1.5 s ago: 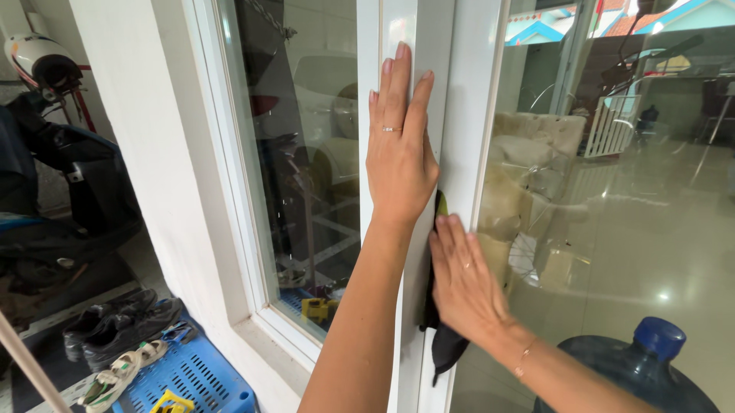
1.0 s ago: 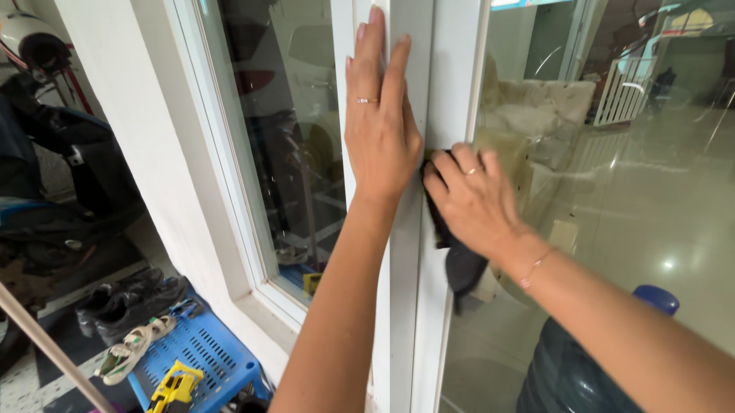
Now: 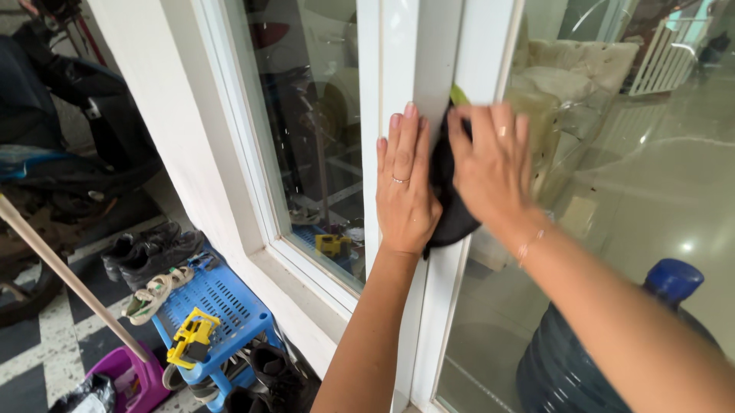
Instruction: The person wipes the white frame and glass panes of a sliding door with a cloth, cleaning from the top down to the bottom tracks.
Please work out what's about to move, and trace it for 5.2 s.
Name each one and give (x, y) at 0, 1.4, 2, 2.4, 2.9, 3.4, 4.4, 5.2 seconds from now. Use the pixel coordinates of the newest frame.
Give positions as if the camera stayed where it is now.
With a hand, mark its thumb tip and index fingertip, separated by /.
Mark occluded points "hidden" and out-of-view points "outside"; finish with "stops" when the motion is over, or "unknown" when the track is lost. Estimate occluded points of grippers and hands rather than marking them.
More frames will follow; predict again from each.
black and green cleaning cloth: (449, 184) (437, 286) (450, 207) (449, 192) (431, 301) (439, 270) (429, 338) (479, 157)
left hand: (415, 174)/(423, 119) (412, 181)/(424, 123) (415, 175)/(428, 127) (417, 176)/(430, 131) (412, 172)/(432, 132) (413, 174)/(435, 132) (417, 171)/(438, 138) (413, 175)/(430, 134)
right hand: (460, 140)/(451, 119) (444, 252)/(440, 240) (461, 161)/(464, 150) (456, 144)/(453, 137) (432, 286)/(428, 272) (444, 236)/(446, 225) (425, 318)/(433, 321) (504, 143)/(494, 121)

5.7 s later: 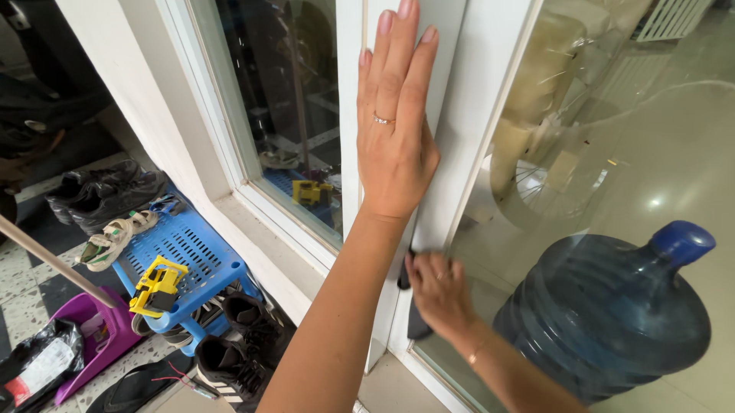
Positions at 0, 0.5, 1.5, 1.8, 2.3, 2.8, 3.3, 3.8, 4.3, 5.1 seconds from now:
black and green cleaning cloth: (415, 298) (422, 301) (418, 274) (429, 274) (417, 308) (414, 291) (428, 279) (427, 308) (401, 307) (403, 328)
left hand: (396, 107)/(426, 45) (411, 103)/(441, 42) (419, 284)/(423, 265) (434, 307)/(439, 277) (416, 334)/(421, 312) (408, 307)/(412, 285) (428, 305)/(435, 279) (430, 304)/(450, 291) (425, 287)/(426, 269) (456, 289)/(452, 270)
right hand: (415, 273)/(410, 256) (437, 266)/(439, 257) (519, 333)/(509, 315) (519, 386)/(507, 374) (501, 408)/(495, 398) (482, 411)/(479, 399) (433, 374)/(439, 349) (422, 320)/(426, 292) (390, 296)/(404, 275) (394, 327)/(409, 314)

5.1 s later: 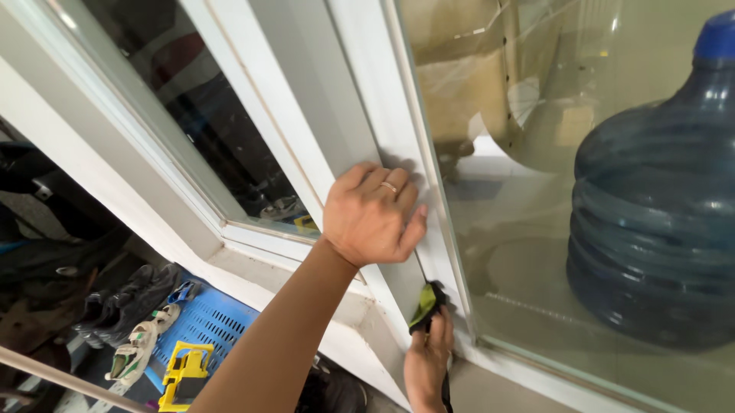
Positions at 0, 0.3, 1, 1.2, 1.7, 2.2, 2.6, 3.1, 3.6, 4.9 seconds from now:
black and green cleaning cloth: (430, 315) (410, 304) (416, 328) (406, 323) (427, 301) (413, 305) (436, 326) (429, 320) (411, 292) (408, 306)
left hand: (422, 208)/(410, 190) (419, 200)/(401, 196) (411, 202)/(393, 203) (411, 203)/(391, 206) (408, 202)/(391, 209) (405, 202)/(389, 209) (403, 203)/(387, 211) (405, 207)/(389, 214) (405, 208)/(388, 217) (403, 200)/(388, 210)
right hand: (417, 318)/(430, 297) (384, 283)/(394, 265) (421, 270)/(406, 260) (419, 261)/(405, 247) (400, 311)/(405, 284) (399, 301)/(411, 278) (424, 318)/(433, 302) (410, 308)/(419, 290) (383, 285)/(392, 259) (370, 292)/(384, 273)

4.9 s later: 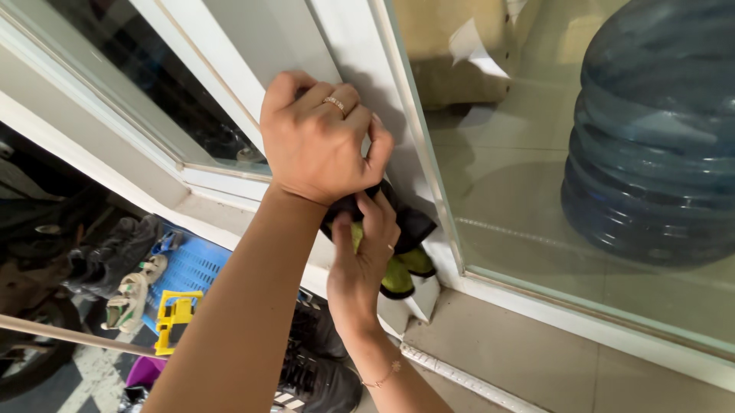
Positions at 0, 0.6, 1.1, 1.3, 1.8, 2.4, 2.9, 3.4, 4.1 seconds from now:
black and green cleaning cloth: (390, 243) (391, 254) (438, 312) (428, 266) (441, 297) (439, 300) (422, 289) (424, 284) (414, 296)
left hand: (372, 115)/(354, 130) (370, 118)/(351, 129) (365, 118)/(352, 127) (365, 118)/(348, 129) (362, 121)/(347, 131) (359, 127)/(346, 134) (351, 122)/(341, 134) stops
right hand: (348, 231)/(363, 210) (364, 250)/(374, 235) (426, 308)/(433, 294) (413, 266)/(419, 249) (425, 289)/(431, 274) (415, 291)/(423, 277) (395, 288)/(408, 272) (399, 291)/(410, 265) (417, 277)/(417, 254)

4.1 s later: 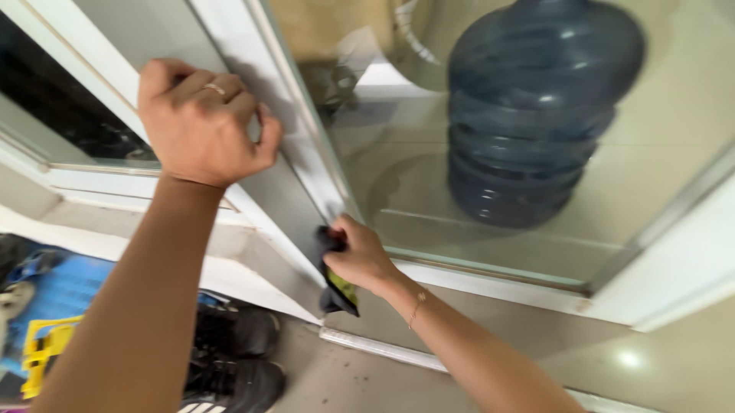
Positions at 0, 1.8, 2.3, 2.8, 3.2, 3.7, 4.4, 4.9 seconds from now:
black and green cleaning cloth: (336, 275) outside outside outside outside outside outside outside
left hand: (253, 107)/(239, 121) outside outside outside outside outside outside outside
right hand: (337, 257)/(336, 236) outside outside outside outside outside outside (699, 219)/outside

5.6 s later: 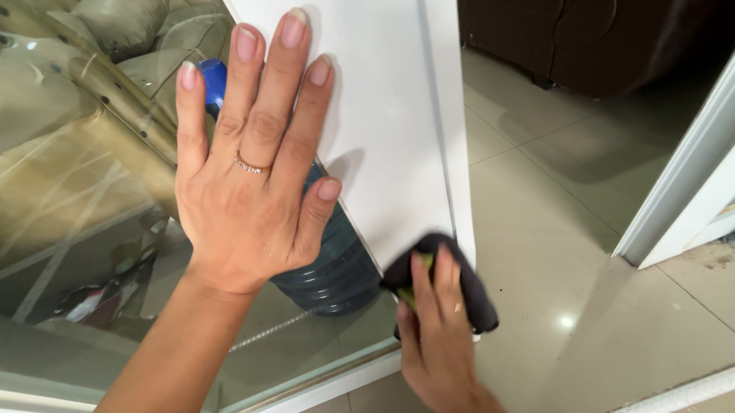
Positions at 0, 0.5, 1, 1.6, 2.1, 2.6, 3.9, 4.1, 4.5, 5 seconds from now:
black and green cleaning cloth: (442, 285) (442, 289) (445, 302) (466, 322) (462, 380) outside (431, 399) (403, 390) (394, 380) (374, 383)
left hand: (330, 159)/(318, 59) (333, 157)/(325, 64) (341, 165)/(333, 77) (358, 176)/(346, 97) (394, 255)/(398, 209) (417, 411)/(400, 377) (418, 380)/(402, 385) (394, 380)/(377, 385) (406, 377)/(397, 360) (382, 387)/(379, 378)
right hand: (403, 306)/(419, 261) (401, 322)/(423, 265) (404, 328)/(429, 274) (451, 339)/(432, 313) (468, 364)/(472, 345) (471, 372)/(463, 366) (440, 317)/(445, 303) (444, 318)/(446, 312) (448, 316)/(449, 312) (452, 319)/(453, 316)

